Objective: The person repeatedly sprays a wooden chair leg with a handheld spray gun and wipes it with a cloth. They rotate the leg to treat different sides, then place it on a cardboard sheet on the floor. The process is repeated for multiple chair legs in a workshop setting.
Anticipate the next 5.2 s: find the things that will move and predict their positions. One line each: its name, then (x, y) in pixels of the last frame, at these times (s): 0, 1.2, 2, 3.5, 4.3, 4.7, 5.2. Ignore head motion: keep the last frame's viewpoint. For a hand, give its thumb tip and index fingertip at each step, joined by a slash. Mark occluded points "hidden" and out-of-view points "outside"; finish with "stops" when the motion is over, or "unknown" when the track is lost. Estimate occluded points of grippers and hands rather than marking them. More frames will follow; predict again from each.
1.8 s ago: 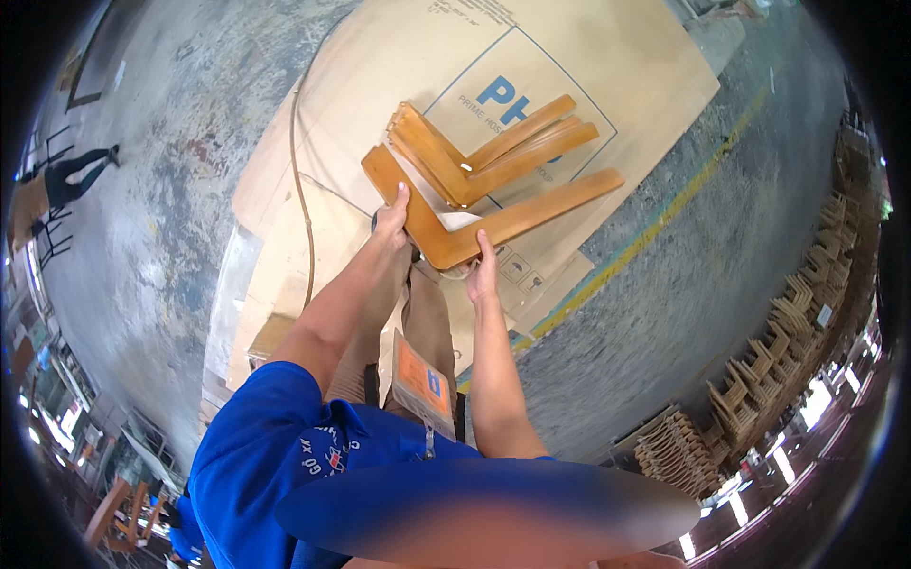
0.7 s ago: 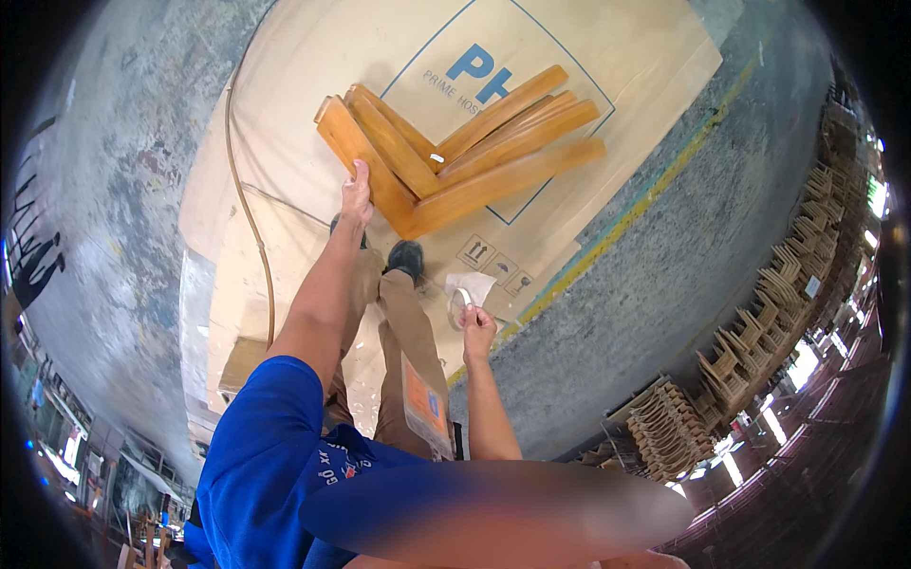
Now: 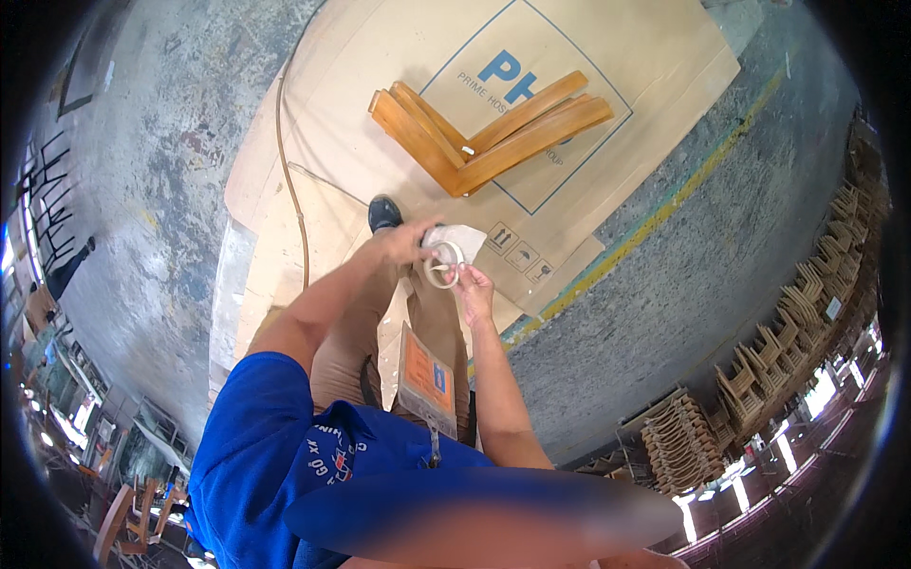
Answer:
roll of masking tape: (444, 265) (361, 398) hidden hidden hidden hidden hidden
folded pale sanding cloth: (461, 240) (432, 369) hidden hidden hidden hidden hidden
air spray gun with hose: hidden (268, 409) (122, 509) hidden hidden (111, 446) (184, 507)
left hand: (436, 254)/(442, 219) (276, 385)/(266, 361) (151, 506)/(155, 488) unknown
right hand: (462, 267)/(454, 268) (419, 370)/(403, 318) unknown

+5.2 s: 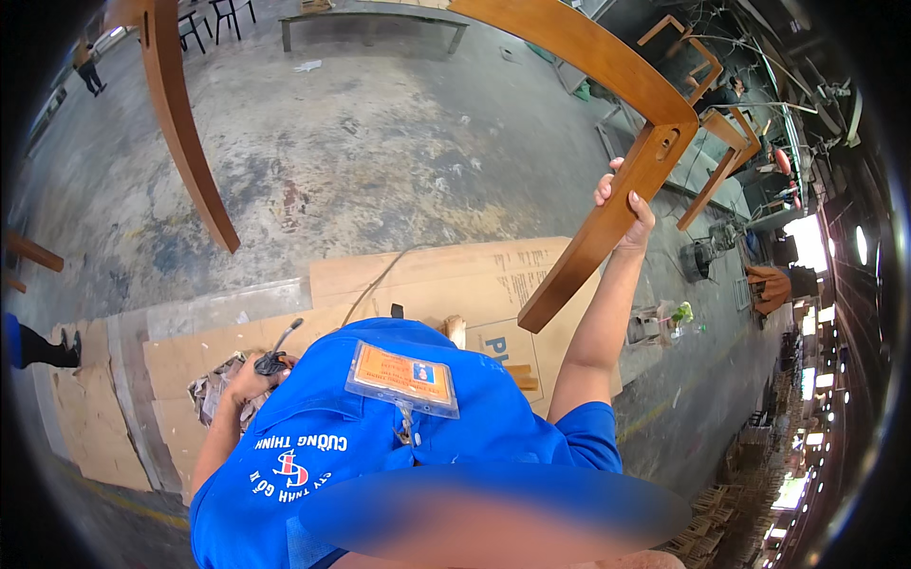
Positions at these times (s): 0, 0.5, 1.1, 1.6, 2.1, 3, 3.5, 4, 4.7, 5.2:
folded pale sanding cloth: hidden hidden (640, 243) (570, 210) (546, 146) (575, 66) (565, 18) (636, 35) (534, 90) (468, 135)
air spray gun with hose: (269, 364) (290, 346) (316, 326) hidden hidden hidden hidden hidden hidden hidden
L-shaped wooden chair leg: (651, 156) (651, 163) (660, 151) (660, 151) (660, 151) (644, 126) (646, 132) (658, 136) (611, 26) (658, 135)
left hand: (288, 380)/(292, 371) (311, 354)/(314, 342) (367, 245)/(377, 212) (565, 214)/(559, 196) (557, 146)/(576, 129) (581, 39)/(596, 17) (579, 32)/(598, 17) (630, 59)/(630, 45) (643, 63)/(637, 56) (475, 138)/(476, 128)
right hand: (635, 195)/(614, 162) (622, 191)/(614, 163) (680, 213)/(676, 191) (591, 202)/(573, 183) (629, 160)/(672, 141) (617, 145)/(615, 115) (614, 144)/(621, 121) (623, 140)/(629, 123) (631, 135)/(635, 122) (582, 179)/(584, 169)

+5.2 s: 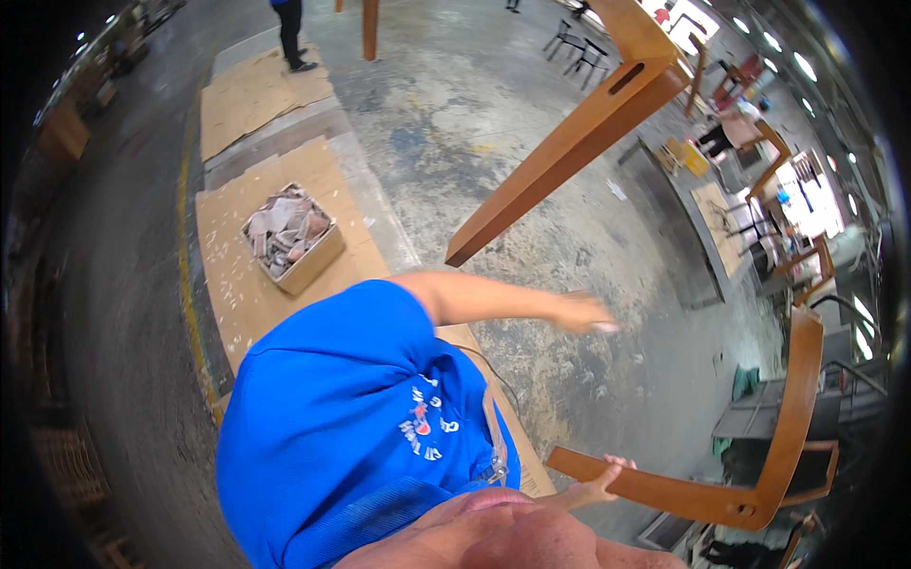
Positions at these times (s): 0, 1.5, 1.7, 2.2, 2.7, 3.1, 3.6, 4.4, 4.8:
folded pale sanding cloth: (604, 326) (607, 37) (629, 86) (626, 60) (498, 258) (428, 221) (546, 91) (510, 151) (727, 418)
L-shaped wooden chair leg: (712, 502) (545, 200) stops
L-shaped wooden chair leg: (605, 114) (676, 275) (677, 285) (687, 298) (685, 286) (691, 213) (693, 190) (704, 205) (703, 202)
left hand: (604, 332)/(616, 330) (632, 63)/(650, 32) (639, 64)/(669, 43) (619, 77)/(644, 67) (491, 264)/(521, 262) (422, 228)/(426, 231) (539, 99)/(566, 57) (511, 166)/(525, 144) (754, 372)/(800, 404)
right hand: (619, 464)/(632, 461) (575, 189)/(633, 187) (576, 199)/(634, 198) (598, 217)/(645, 224) (622, 210)/(664, 230) (560, 122)/(639, 150) (557, 147)/(596, 143) (616, 168)/(634, 181) (625, 161)/(652, 179)

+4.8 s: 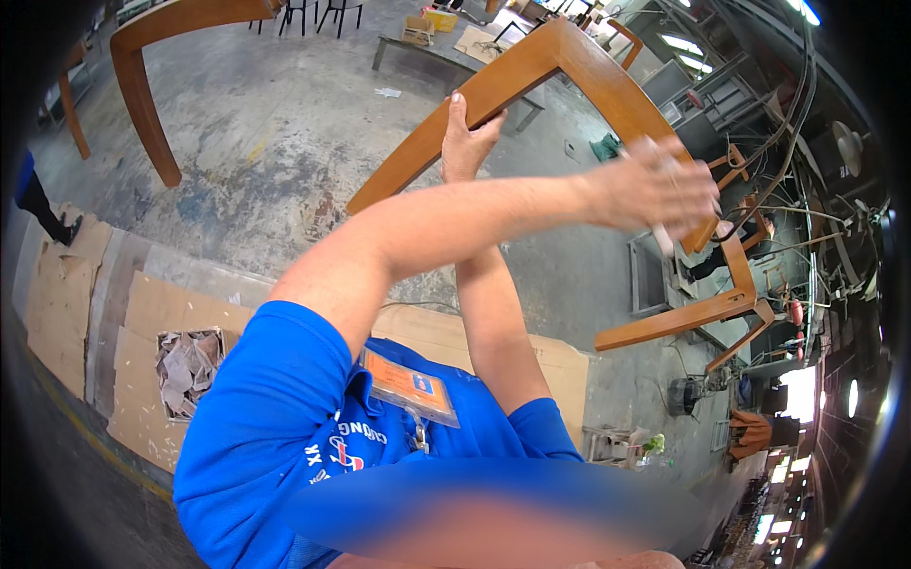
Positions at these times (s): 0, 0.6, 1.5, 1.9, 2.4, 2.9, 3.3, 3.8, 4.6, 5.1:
folded pale sanding cloth: (665, 235) (525, 166) (447, 200) (518, 221) (523, 220) (589, 271) (571, 260) (570, 278) (515, 279) (308, 113)
air spray gun with hose: hidden hidden hidden hidden (246, 307) (368, 265) (534, 134) (520, 180) (399, 281) (272, 322)
L-shaped wooden chair leg: (515, 74) (571, 110) (560, 136) (602, 174) (607, 176) (623, 185) (648, 224) (679, 267) (667, 256) (554, 257)
left hand: (661, 197)/(707, 204) (516, 159)/(529, 121) (440, 207)/(439, 174) (268, 339)/(284, 333) (242, 309)/(243, 313) (372, 277)/(387, 262) (543, 133)/(529, 113) (526, 203)/(503, 190) (403, 297)/(385, 291) (274, 330)/(285, 318)
right hand: (457, 97)/(481, 94) (561, 151)/(533, 120) (474, 231)/(451, 214) (504, 238)/(531, 239) (514, 239)/(535, 235) (551, 267)/(576, 264) (559, 287)/(577, 275) (564, 295)/(574, 286) (513, 294)/(521, 290) (289, 145)/(317, 119)

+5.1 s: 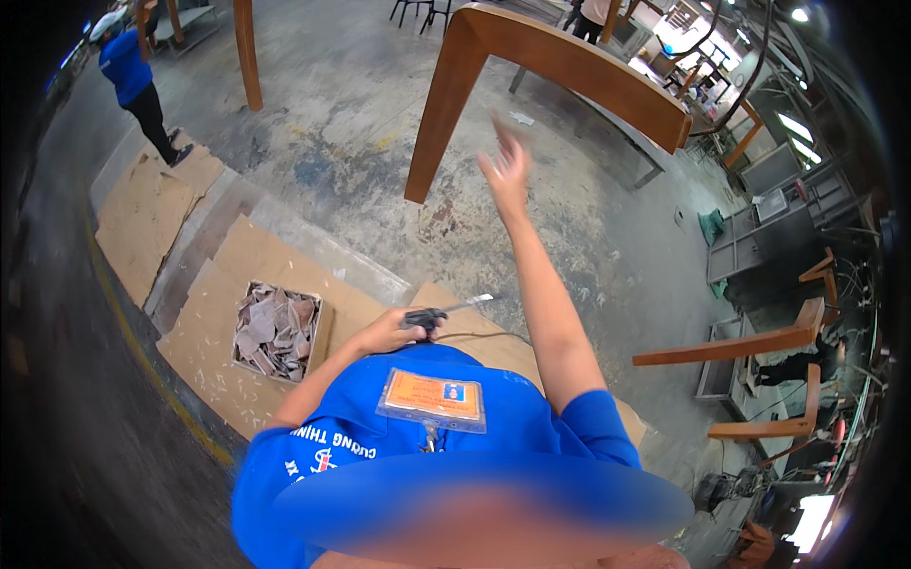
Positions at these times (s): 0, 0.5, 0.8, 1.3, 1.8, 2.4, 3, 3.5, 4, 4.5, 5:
folded pale sanding cloth: (504, 135) (440, 113) (465, 131) (495, 157) (586, 229) (615, 247) (602, 234) (607, 253) (620, 267) (638, 257) (656, 242)
air spray gun with hose: (423, 320) (351, 195) (407, 170) (374, 205) (382, 288) (490, 187) (456, 283) (306, 355) (340, 343) hidden hidden
L-shaped wooden chair leg: (454, 78) (481, 86) (504, 112) (540, 135) (633, 196) (665, 253) (665, 234) (675, 248) (697, 275) (715, 284) (728, 275)
left hand: (425, 329)/(434, 320) (370, 216)/(351, 210) (419, 179)/(394, 164) (393, 216)/(388, 221) (392, 295)/(393, 296) (498, 193)/(484, 199) (461, 294)/(452, 296) (327, 364)/(326, 362) (350, 355)/(356, 344) (383, 352)/(387, 336) (423, 361)/(430, 342)
right hand: (481, 160)/(508, 143) (452, 121)/(457, 119) (478, 140)/(484, 138) (507, 165)/(511, 160) (617, 253)/(599, 224) (629, 274)/(632, 251) (641, 249)/(624, 239) (645, 265)/(625, 256) (648, 282)/(638, 271) (641, 283)/(653, 274) (650, 269)/(660, 264)

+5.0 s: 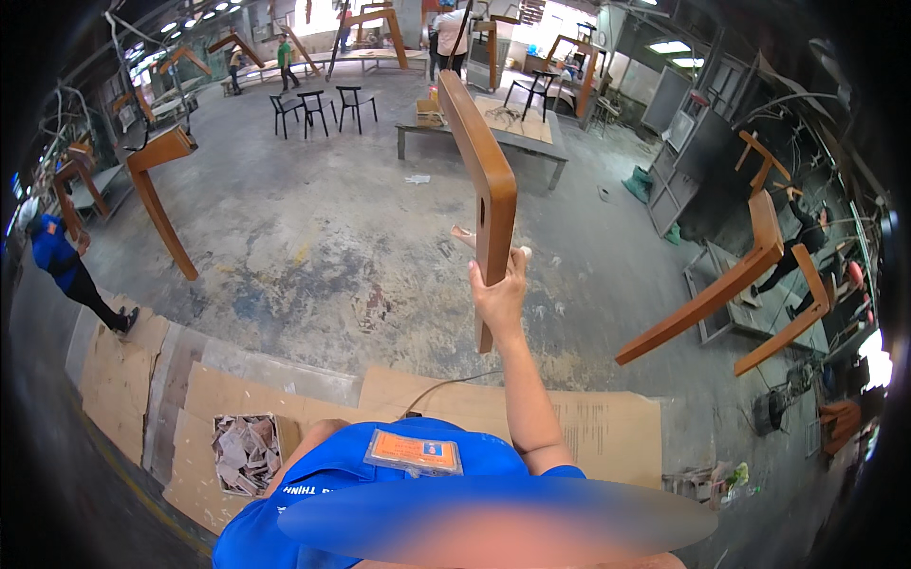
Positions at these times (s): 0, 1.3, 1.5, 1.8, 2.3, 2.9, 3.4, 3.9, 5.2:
folded pale sanding cloth: (464, 236) (405, 281) (407, 300) (405, 330) (373, 349) (257, 370) (218, 350) (269, 361) hidden
L-shaped wooden chair leg: (495, 220) (436, 262) (435, 280) (442, 280) (412, 270) stops
L-shaped wooden chair leg: (151, 202) (151, 202) (151, 202) (151, 202) (151, 202) (151, 202) (151, 202) (151, 202) (213, 256)
left hand: (353, 441)/(357, 422) (418, 321)/(417, 290) (431, 359)/(418, 315) (430, 379)/(416, 342) (387, 382)/(382, 362) (260, 371)/(250, 341) (210, 350)/(215, 332) (190, 245)/(171, 227) (221, 300)/(240, 292)
right hand: (473, 266)/(482, 255) (399, 379)/(403, 343) (397, 391)/(399, 366) (400, 398)/(402, 375) (400, 398)/(399, 388) (240, 352)/(241, 350) (204, 332)/(207, 330) (262, 347)/(267, 338) (243, 344)/(242, 309)

